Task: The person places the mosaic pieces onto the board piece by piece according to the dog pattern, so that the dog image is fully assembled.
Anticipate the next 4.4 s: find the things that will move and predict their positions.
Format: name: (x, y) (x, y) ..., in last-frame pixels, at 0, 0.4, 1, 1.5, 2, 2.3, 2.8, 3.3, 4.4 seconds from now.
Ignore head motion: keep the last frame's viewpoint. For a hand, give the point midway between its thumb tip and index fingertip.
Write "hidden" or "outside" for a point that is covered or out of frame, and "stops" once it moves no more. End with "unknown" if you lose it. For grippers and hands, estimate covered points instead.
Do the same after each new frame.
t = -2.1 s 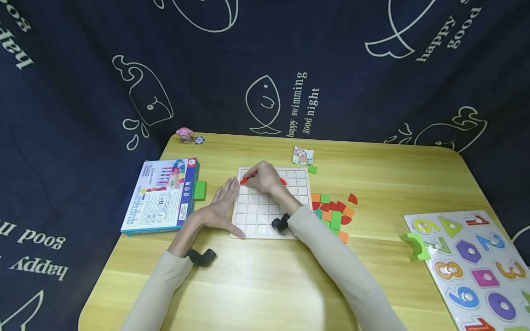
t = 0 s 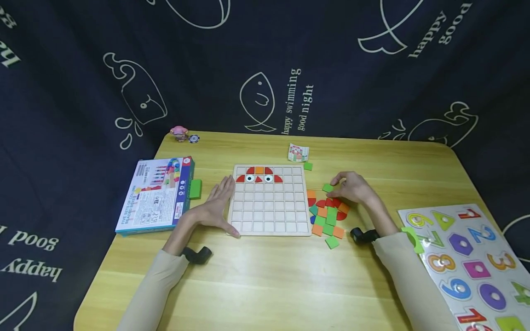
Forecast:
green square tile: (328, 188) (323, 185) (244, 187) (239, 187) stops
red quarter-circle tile: (347, 195) (347, 195) (347, 195) (347, 195) (347, 195) (347, 195) (347, 195) hidden (340, 187)
right hand: (334, 191) (328, 187) (251, 189) (247, 188) (244, 188) (244, 187) (248, 185) (340, 191) (339, 189)

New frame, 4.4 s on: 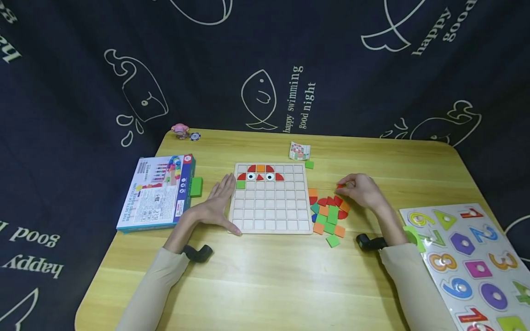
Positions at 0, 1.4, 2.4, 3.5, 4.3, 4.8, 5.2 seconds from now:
red quarter-circle tile: (341, 186) (242, 194) stops
red quarter-circle tile: (338, 200) hidden hidden (338, 198) (335, 193) (329, 192) (327, 190)
right hand: (341, 188) (245, 197) (241, 195) (340, 199) (342, 190) (336, 192) (333, 192)

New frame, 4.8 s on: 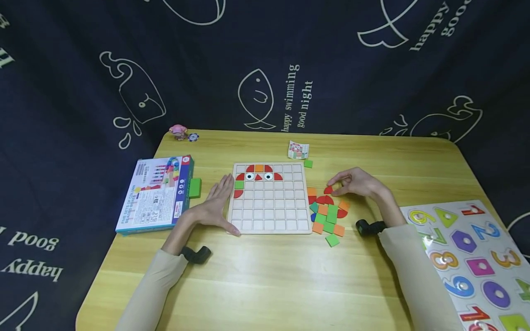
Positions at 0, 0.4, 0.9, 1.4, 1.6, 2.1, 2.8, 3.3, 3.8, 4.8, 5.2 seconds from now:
red quarter-circle tile: (328, 190) (326, 189) (284, 181) (267, 184) stops
red quarter-circle tile: (329, 200) (329, 200) (329, 200) (329, 200) (329, 200) (329, 200) (329, 200) (329, 200) (328, 202) (329, 191) (317, 183)
right hand: (335, 190) (332, 190) (291, 183) (274, 190) (272, 186) (263, 177) (273, 175) (330, 198) (333, 203) (336, 192) (322, 185)

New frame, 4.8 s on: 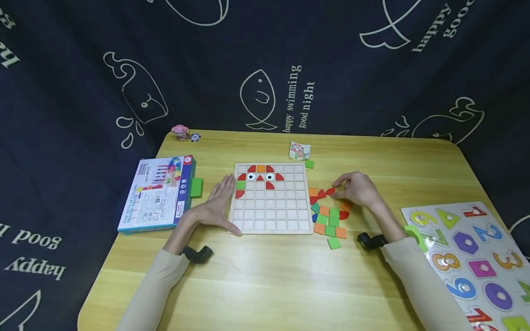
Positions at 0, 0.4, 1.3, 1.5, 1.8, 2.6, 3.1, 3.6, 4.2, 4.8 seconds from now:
red quarter-circle tile: (330, 191) (319, 183) (250, 185) stops
red quarter-circle tile: (321, 195) (321, 195) (321, 195) (321, 195) (321, 195) (321, 195) (323, 193) (321, 192) (324, 190) (273, 192)
right hand: (338, 192) (323, 185) (255, 186) (255, 186) (255, 186) (319, 186) (327, 193) (326, 194) (330, 191) (280, 195)

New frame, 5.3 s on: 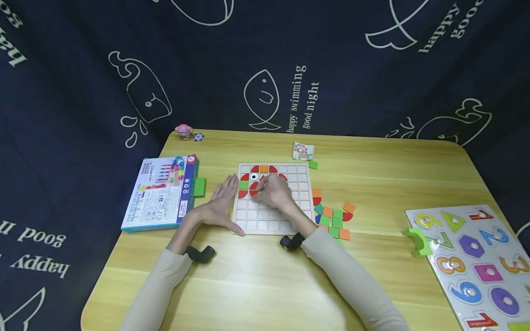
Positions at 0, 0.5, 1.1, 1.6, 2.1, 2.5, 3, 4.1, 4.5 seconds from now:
red quarter-circle tile: (347, 216) (347, 216) (347, 216) (347, 216) (346, 215) (347, 214) (347, 204) (272, 193) (272, 194)
right hand: (259, 197) (258, 195) (258, 193) (319, 197) (350, 216) (350, 216) (347, 208) (273, 195) (273, 196)

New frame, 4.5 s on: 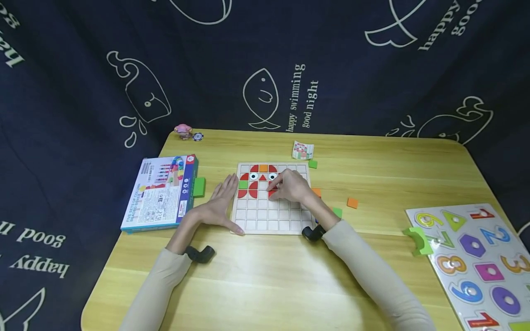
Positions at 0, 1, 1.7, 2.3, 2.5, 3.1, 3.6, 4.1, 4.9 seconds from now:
orange square tile: (352, 202) hidden (350, 203) (341, 196) (309, 194) (262, 191) stops
right hand: (272, 196) (334, 188) (354, 204) (347, 199) (316, 196) (269, 193) stops

